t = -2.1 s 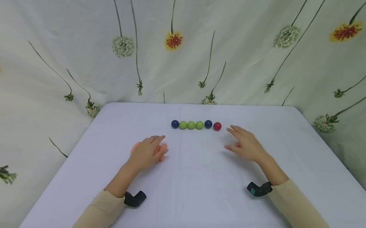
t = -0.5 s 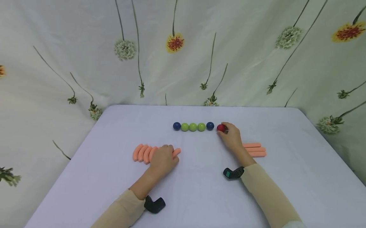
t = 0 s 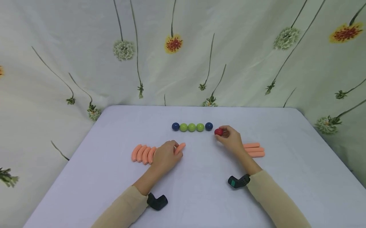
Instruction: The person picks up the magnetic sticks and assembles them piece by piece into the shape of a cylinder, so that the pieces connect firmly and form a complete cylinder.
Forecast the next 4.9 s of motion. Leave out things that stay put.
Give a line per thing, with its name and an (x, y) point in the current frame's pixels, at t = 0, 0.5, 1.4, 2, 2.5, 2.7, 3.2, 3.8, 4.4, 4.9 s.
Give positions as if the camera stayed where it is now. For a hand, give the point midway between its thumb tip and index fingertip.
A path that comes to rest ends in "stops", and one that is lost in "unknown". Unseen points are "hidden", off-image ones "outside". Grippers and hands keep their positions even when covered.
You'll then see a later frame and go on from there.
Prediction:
red magnetic ball: (218, 132) (210, 138) (203, 145) stops
curved peach magnetic stick: (180, 149) (187, 146) (190, 149) (191, 148) (189, 145) (189, 145) (190, 145) (191, 144) stops
left hand: (172, 150) (180, 147) (184, 149) (184, 148) (179, 144) (179, 144) (180, 145) (180, 143) (151, 150) (153, 155)
right hand: (210, 132) (201, 138) (195, 145) stops

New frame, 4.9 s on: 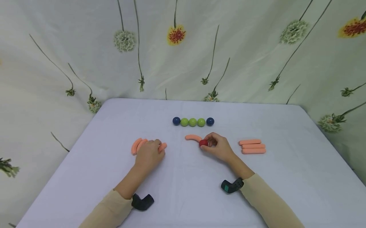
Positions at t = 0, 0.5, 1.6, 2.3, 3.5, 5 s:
red magnetic ball: (204, 144) (204, 144) (203, 146) (203, 145) (200, 146) (186, 150)
curved peach magnetic stick: (193, 137) (195, 137) (197, 136) (197, 136) (193, 145) (188, 167)
curved peach magnetic stick: (162, 148) (166, 147) (194, 157) (197, 154) (207, 159) (198, 146)
left hand: (154, 149) (160, 147) (181, 155) (184, 154) (191, 145) (181, 150)
right hand: (195, 143) (196, 144) (195, 143) (195, 143) (195, 141) (199, 136)

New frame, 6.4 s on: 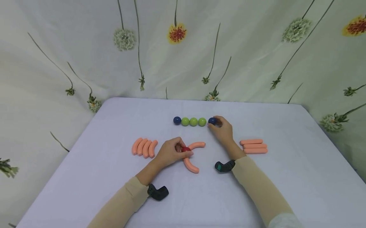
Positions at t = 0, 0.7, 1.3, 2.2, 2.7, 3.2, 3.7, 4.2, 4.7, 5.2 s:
red magnetic ball: (186, 150) (183, 147) (183, 148) (185, 150) (186, 156) (186, 160) (180, 161) stops
curved peach magnetic stick: (190, 167) (190, 163) (189, 164) (192, 166) (195, 169) (197, 171) (192, 170) stops
curved peach magnetic stick: (197, 145) (193, 141) (193, 142) (193, 142) (191, 144) (188, 146) (180, 146) stops
dark blue magnetic ball: (212, 122) (209, 133) (206, 142) (205, 140) (201, 140) (197, 141) (188, 141) (185, 140) stops
left hand: (181, 151) (179, 149) (179, 148) (180, 149) (183, 144) (182, 147) (175, 143) (176, 142) (174, 141) (174, 141)
right hand: (204, 121) (201, 133) (198, 142) (197, 140) (196, 139) (197, 140) (197, 140) (200, 134) (197, 122) (195, 121)

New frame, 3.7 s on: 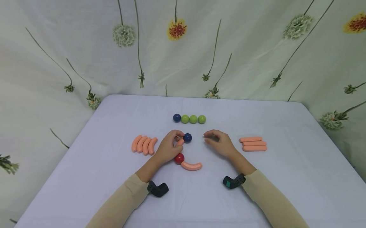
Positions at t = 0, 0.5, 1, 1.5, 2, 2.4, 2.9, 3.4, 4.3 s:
red magnetic ball: (180, 158) (179, 159) (179, 159) (179, 159) (179, 159) (179, 159) (179, 159) (179, 159) (195, 160)
curved peach magnetic stick: (192, 167) (192, 166) (192, 166) (192, 166) (192, 166) (192, 166) (192, 166) (192, 166) (206, 153)
curved peach magnetic stick: (180, 144) (180, 144) (178, 143) (178, 143) (178, 143) (178, 143) (178, 143) (178, 143) (184, 157)
dark blue magnetic ball: (188, 138) (185, 138) (185, 138) (185, 138) (185, 138) (185, 138) (185, 138) (185, 138) (180, 142)
lime green magnetic ball: (202, 119) (202, 119) (202, 119) (202, 119) (205, 124) (206, 131) (202, 158) (205, 159) (206, 141)
right hand: (197, 137) (199, 132) (197, 120) (195, 119) (197, 123) (198, 131) (197, 148) (194, 160) (202, 142)

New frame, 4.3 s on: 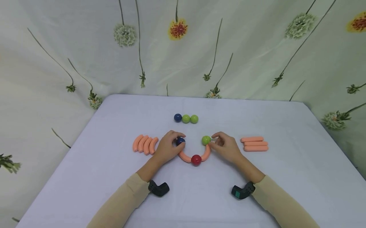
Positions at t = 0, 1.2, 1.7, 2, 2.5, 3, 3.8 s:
red magnetic ball: (196, 160) (209, 163) (205, 157) (206, 151) (209, 148) stops
curved peach magnetic stick: (206, 153) (203, 151) (197, 145) (197, 141) stops
curved peach magnetic stick: (185, 157) (198, 174) (197, 171) (201, 165) (202, 162) stops
dark blue magnetic ball: (181, 142) (183, 171) (183, 170) (187, 167) (189, 163) stops
lime green magnetic ball: (206, 141) (192, 146) (186, 142) (185, 139) stops
curved peach magnetic stick: (153, 145) (153, 145) (153, 145) (153, 145) (153, 145) (157, 142) (175, 145)
left hand: (178, 140) (186, 143) (182, 142) (180, 139) (170, 136) (148, 143) (168, 145)
right hand: (203, 142) (197, 147) (195, 153) (198, 150) (200, 148) stops

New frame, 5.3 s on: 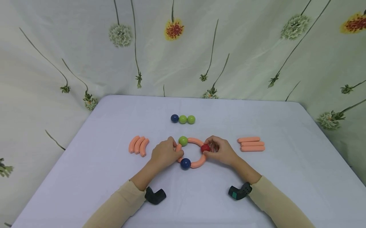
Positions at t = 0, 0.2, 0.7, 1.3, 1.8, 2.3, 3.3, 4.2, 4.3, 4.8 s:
red magnetic ball: (205, 149) (206, 149) (204, 143) (197, 137) (192, 134) (189, 134) (191, 136) stops
curved peach magnetic stick: (196, 141) (196, 141) (193, 140) (186, 137) (182, 137) (183, 140) (183, 144) (183, 145) (183, 145) (185, 140)
curved peach magnetic stick: (199, 163) (199, 163) (205, 157) (204, 148) (201, 141) stops
dark blue magnetic ball: (185, 163) (185, 163) (196, 164) (198, 158) (201, 152) (208, 147) (209, 149) stops
lime green magnetic ball: (183, 141) (183, 141) (181, 145) (176, 145) (176, 147) (185, 155) (184, 156) (184, 157) (184, 157) hidden
curved peach magnetic stick: (179, 152) (179, 153) (183, 160) (184, 159) (189, 158) (198, 157) (199, 159) (198, 162) (198, 162) hidden
straight peach magnetic stick: (249, 139) (249, 139) (249, 139) (248, 139) (247, 139) (246, 136) (224, 129) (212, 142) stops
left hand: (171, 149) (175, 139) (178, 144) (174, 145) (174, 147) (178, 147) (179, 142) (179, 143) (179, 143) (201, 151)
right hand: (197, 148) (197, 149) (200, 142) (219, 131) (238, 137) (239, 136) (216, 130) (203, 146) (202, 148) (205, 151)

